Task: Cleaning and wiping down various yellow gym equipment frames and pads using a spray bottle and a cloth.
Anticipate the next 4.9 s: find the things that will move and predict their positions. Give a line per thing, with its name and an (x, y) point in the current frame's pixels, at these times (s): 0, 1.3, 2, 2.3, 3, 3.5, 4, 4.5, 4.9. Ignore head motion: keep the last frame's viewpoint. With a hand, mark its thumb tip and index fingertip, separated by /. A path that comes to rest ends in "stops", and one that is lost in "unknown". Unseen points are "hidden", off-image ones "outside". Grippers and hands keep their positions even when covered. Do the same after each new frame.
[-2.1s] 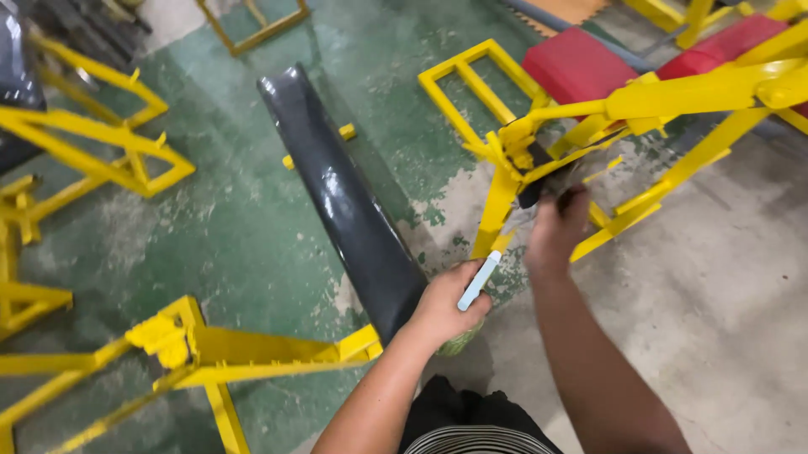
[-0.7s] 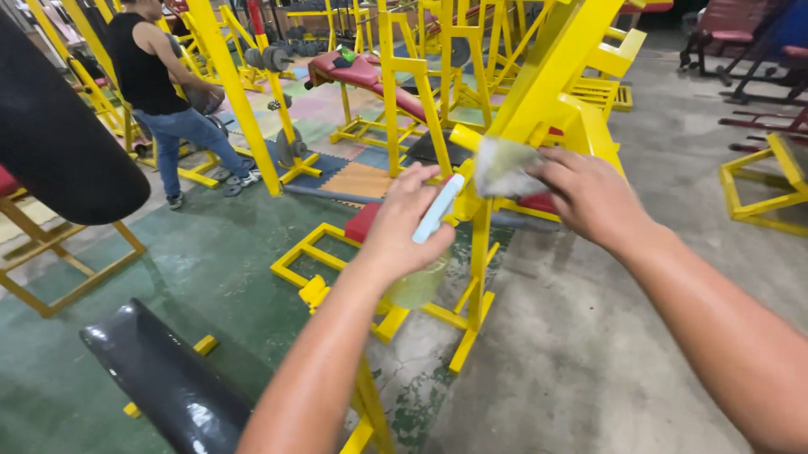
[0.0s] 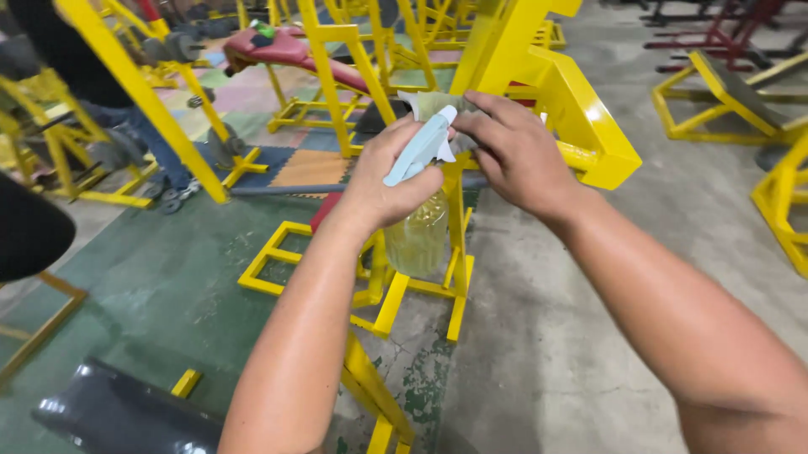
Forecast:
spray bottle with light blue trigger head: (418, 195) (406, 180) (398, 177) (422, 194) (430, 219) (423, 245) (395, 272) (388, 271) (356, 263)
grey-green cleaning cloth: (439, 116) (436, 99) (422, 84) (463, 111) (493, 130) (533, 112) (373, 153) (354, 165) (351, 140)
left hand: (433, 170)/(449, 134) (410, 168)/(424, 131) (407, 173)/(413, 128) (433, 201)/(442, 156) (436, 231)/(446, 187) (435, 238)/(437, 202) (408, 266)/(397, 223) (401, 280)/(384, 238) (368, 273)/(350, 223)
right hand: (480, 153)/(457, 119) (448, 139)/(436, 92) (436, 117)/(439, 56) (481, 155)/(476, 108) (508, 181)/(499, 139) (510, 171)/(513, 141) (402, 164)/(389, 148) (375, 172)/(375, 168) (381, 164)/(377, 159)

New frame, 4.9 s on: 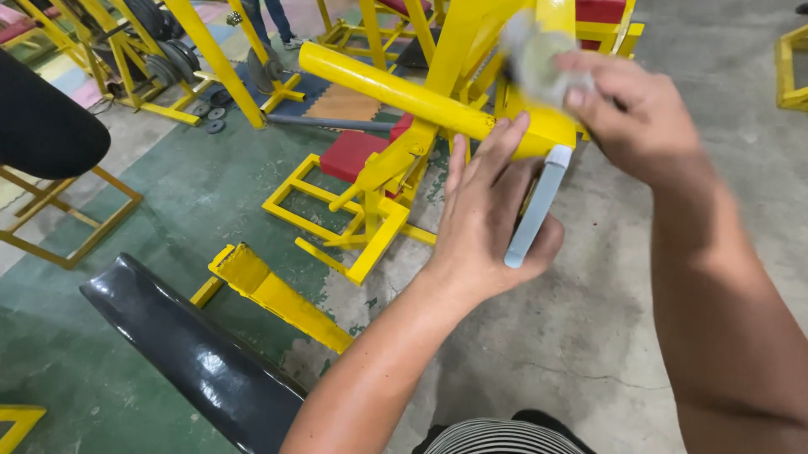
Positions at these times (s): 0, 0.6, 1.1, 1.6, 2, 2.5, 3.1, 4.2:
spray bottle with light blue trigger head: (535, 212) (510, 243) (514, 250) (511, 258) (519, 262) (522, 258) (546, 252) (543, 199)
grey-green cleaning cloth: (543, 61) (470, 116) (451, 137) (455, 148) (478, 61) (482, 70) (445, 63) (428, 72)
left hand: (544, 226)/(540, 164) (521, 239)/(508, 185) (522, 256)/(497, 202) (517, 259)/(494, 210) (522, 260)/(499, 216) (526, 256)/(500, 213) (557, 260)/(524, 205) (549, 208)/(516, 165)
right hand: (575, 97)/(566, 90) (514, 149)/(491, 119) (492, 162)/(464, 140) (491, 170)/(468, 138) (499, 93)/(493, 66) (498, 85)/(493, 72) (474, 73)/(469, 59) (473, 80)/(456, 56)

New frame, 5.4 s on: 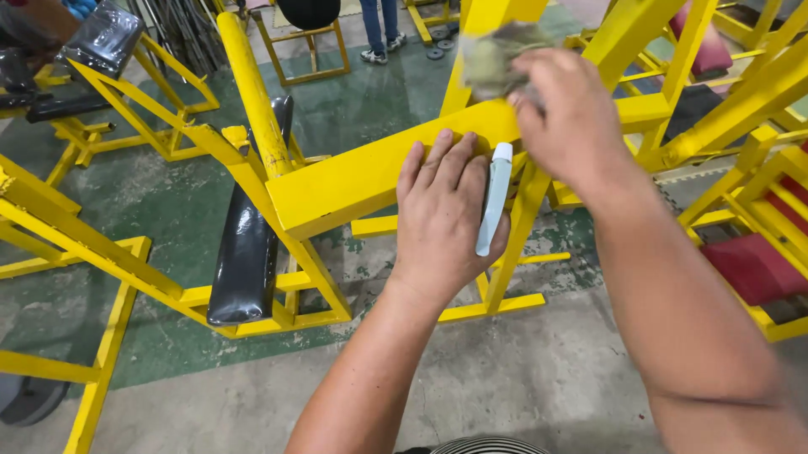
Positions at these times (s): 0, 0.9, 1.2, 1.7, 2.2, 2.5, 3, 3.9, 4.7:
spray bottle with light blue trigger head: (492, 204) (357, 258) (312, 268) (349, 255) (371, 256) (396, 260) (491, 260) (526, 229) (505, 228)
grey-green cleaning cloth: (502, 59) (458, 112) (381, 157) (462, 188) (467, 159) (584, 118) (603, 101) (552, 99) outside
left hand: (495, 211)/(483, 156) (366, 244)/(357, 198) (326, 258)/(327, 214) (365, 258)/(376, 210) (380, 277)/(400, 218) (400, 273)/(417, 228) (500, 276)/(502, 223) (528, 245)/(523, 196) (532, 214)/(522, 176)
right hand: (528, 91)/(531, 63) (464, 154)/(462, 119) (412, 191)/(395, 152) (410, 231)/(416, 193) (479, 179)/(458, 152) (545, 130)/(559, 115) (550, 149)/(577, 119) (563, 83)/(539, 86) (562, 11)/outside

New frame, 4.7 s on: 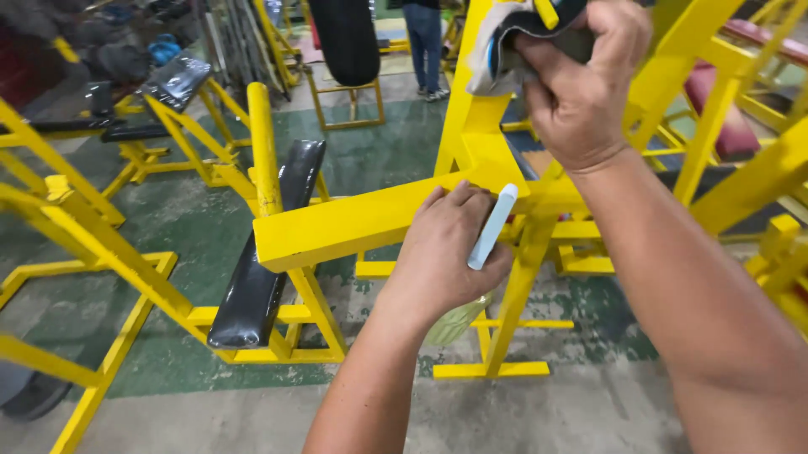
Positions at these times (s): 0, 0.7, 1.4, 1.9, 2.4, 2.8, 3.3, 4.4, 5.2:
spray bottle with light blue trigger head: (475, 265) (527, 242) (524, 245) (511, 246) (512, 199) (498, 197) (547, 173) (554, 121) (558, 129)
grey-green cleaning cloth: (518, 44) (573, 15) (533, 77) outside outside outside outside hidden outside
left hand: (499, 253)/(493, 219) (551, 223)/(529, 198) (543, 226)/(529, 195) (541, 223)/(525, 194) (552, 159)/(526, 123) (535, 160)/(511, 136) (577, 148)/(570, 99) (598, 48)/(544, 44) (602, 66)/(553, 47)
right hand: (529, 82)/(524, 54) (597, 56)/(586, 21) (547, 103)/(529, 79) (724, 7)/outside outside outside outside unknown

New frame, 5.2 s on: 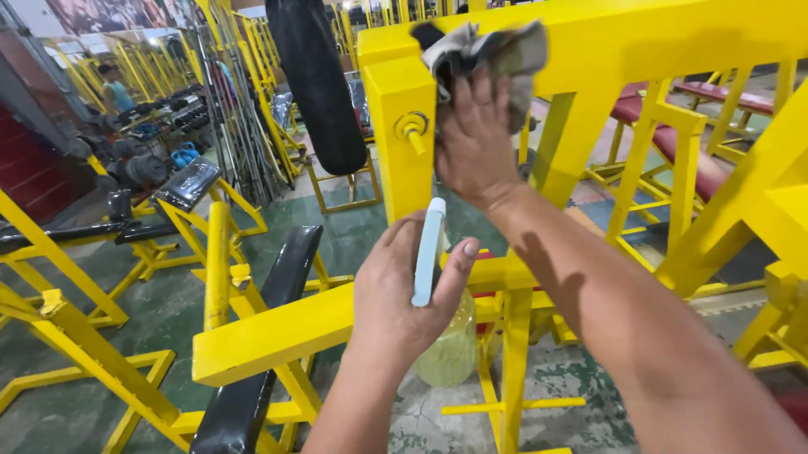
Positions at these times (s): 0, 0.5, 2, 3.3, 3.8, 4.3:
spray bottle with light blue trigger head: (441, 300) (454, 294) (498, 204) (610, 221) (595, 291) (572, 278)
grey-green cleaning cloth: (486, 63) (673, 56) (668, 37) (710, 0) outside (601, 133)
left hand: (472, 246)/(434, 222) (491, 240)/(447, 208) (515, 199)/(491, 170) (636, 185)/(614, 143) (614, 259)/(589, 227) (582, 252)/(564, 211)
right hand: (449, 133)/(447, 105) (586, 94)/(623, 61) (611, 52)/(633, 25) (726, 29)/(715, 17) outside (612, 173)/(627, 114)

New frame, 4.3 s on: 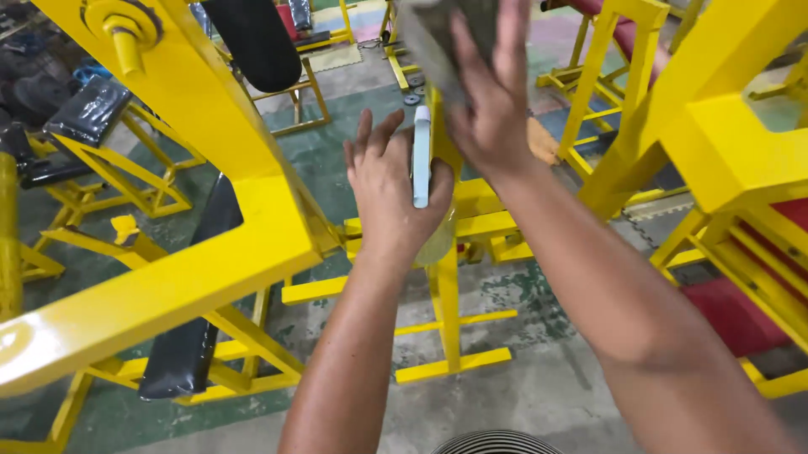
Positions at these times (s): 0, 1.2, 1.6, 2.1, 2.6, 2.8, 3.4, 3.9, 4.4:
spray bottle with light blue trigger head: (428, 192) (409, 208) (411, 231) (415, 227) (404, 234) (391, 227) (397, 200) (417, 210) (458, 219)
grey-green cleaning cloth: (448, 44) (426, 18) (449, 165) (457, 43) (437, 186) (475, 133) (441, 129) (463, 136) (493, 179)
left hand: (437, 167)/(416, 129) (414, 188)/(410, 155) (418, 212)/(409, 173) (419, 210)/(407, 169) (410, 208)/(395, 177) (397, 203)/(380, 168) (405, 181)/(406, 140) (416, 191)/(423, 149) (467, 203)/(476, 166)
right hand: (465, 87)/(467, 23) (433, 70)/(429, 13) (440, 186)/(428, 169) (434, 99)/(434, 51) (440, 210)/(428, 188) (477, 135)/(474, 118) (430, 121)/(422, 123) (450, 156)/(439, 154) (475, 185)/(474, 182)

